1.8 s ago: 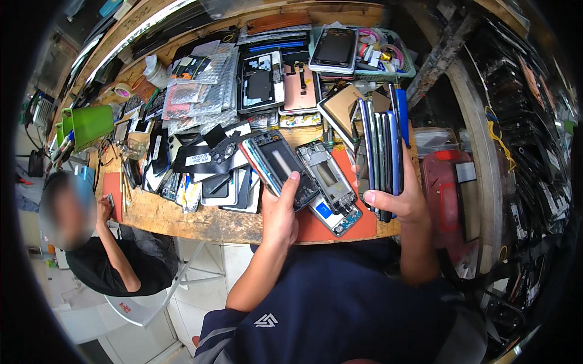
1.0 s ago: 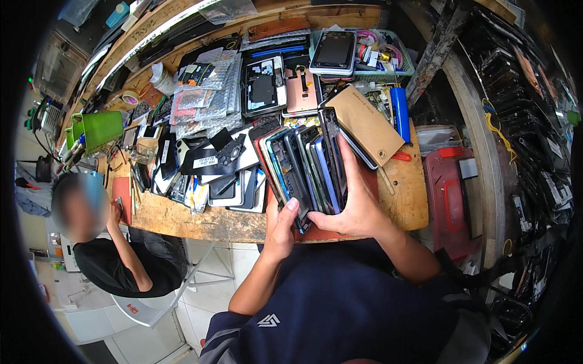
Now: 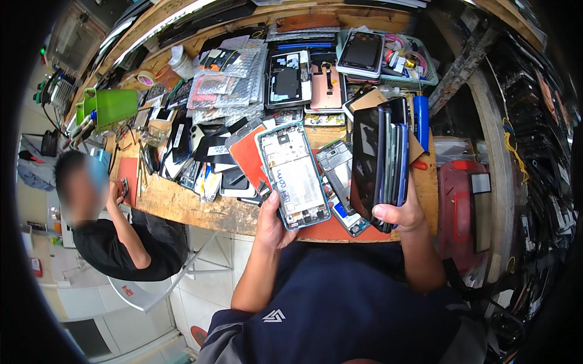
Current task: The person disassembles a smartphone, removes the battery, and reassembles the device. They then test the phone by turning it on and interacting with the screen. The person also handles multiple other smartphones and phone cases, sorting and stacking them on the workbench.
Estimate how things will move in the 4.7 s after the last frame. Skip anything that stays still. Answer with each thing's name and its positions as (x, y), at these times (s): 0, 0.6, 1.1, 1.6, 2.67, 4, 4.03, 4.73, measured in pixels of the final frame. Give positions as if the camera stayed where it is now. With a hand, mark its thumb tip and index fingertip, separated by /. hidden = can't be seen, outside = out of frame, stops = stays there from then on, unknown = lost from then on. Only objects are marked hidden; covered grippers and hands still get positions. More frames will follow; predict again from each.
stack of phone frames: (381, 162) (367, 161) (345, 174) (337, 174) (333, 178) (330, 188) (329, 187) (325, 177)
phone display panel: (250, 159) (252, 161) (284, 166) (275, 170) (284, 169) (279, 164) (276, 165) (285, 168)
teal-edged phone frame: (292, 177) (297, 174) (310, 178) (307, 179) (312, 184) (318, 195) (318, 195) hidden
left hand: (271, 190)/(301, 169) (287, 199)/(303, 170) (321, 201)/(313, 165) (324, 211)/(312, 170) (319, 208)/(314, 172) (315, 218)/(315, 190) (314, 218)/(315, 192) (329, 210)/(330, 176)
right hand: (373, 210)/(374, 149) (363, 211)/(362, 148) (334, 222)/(357, 139) (328, 221)/(364, 138) (324, 226)/(355, 145) (324, 240)/(355, 152) (324, 240)/(355, 152) (324, 237)/(342, 161)

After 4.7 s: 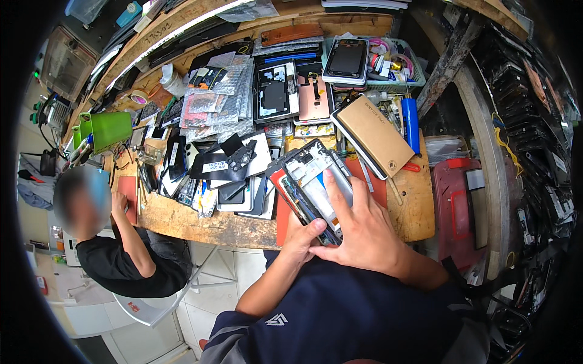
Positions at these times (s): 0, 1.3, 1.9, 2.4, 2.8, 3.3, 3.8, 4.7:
stack of phone frames: (317, 187) (356, 242) (349, 236) (350, 218) (345, 192) (304, 126) (246, 31) (240, 10)
phone display panel: (278, 180) (260, 222) (273, 226) (293, 215) hidden hidden hidden hidden
teal-edged phone frame: hidden (331, 245) (319, 234) (322, 216) (311, 178) hidden hidden hidden
left hand: (322, 220)/(324, 185) (243, 233)/(270, 221) (258, 239)/(278, 227) (284, 230)/(298, 215) (310, 189)/(302, 162) (287, 149)/(301, 131) (218, 19)/(233, 17) outside
right hand: (321, 246)/(332, 170) (374, 261)/(348, 234) (362, 261)/(339, 233) (369, 241)/(340, 214) (350, 209)/(327, 181) (312, 138)/(309, 96) (335, 177)/(333, 141) (375, 195)/(372, 174)

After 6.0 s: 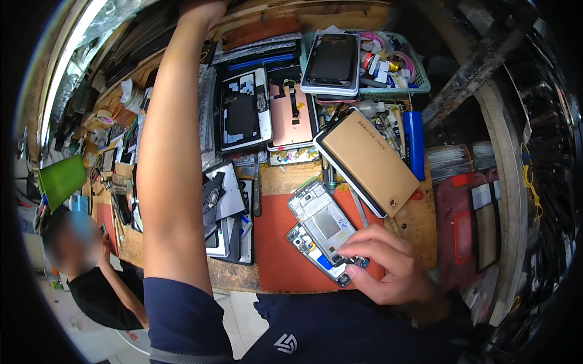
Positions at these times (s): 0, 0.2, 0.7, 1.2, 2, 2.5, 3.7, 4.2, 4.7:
left hand: outside outside (189, 11)/(188, 12) (202, 191)/(174, 128) (181, 272)/(182, 268) (182, 273)/(181, 269) (251, 11)/(237, 3) (161, 76)/(137, 42) (166, 267)/(158, 257)
right hand: (348, 268)/(341, 252) (351, 238)/(346, 220) (288, 272)/(283, 267) (269, 319)/(258, 305) outside (176, 48)/(167, 25) (303, 11)/outside (256, 28)/outside outside

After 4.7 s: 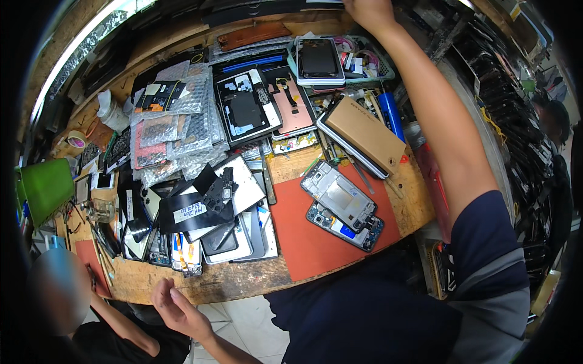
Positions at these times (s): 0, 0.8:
left hand: (174, 292)/(163, 282) (180, 293)/(179, 287)

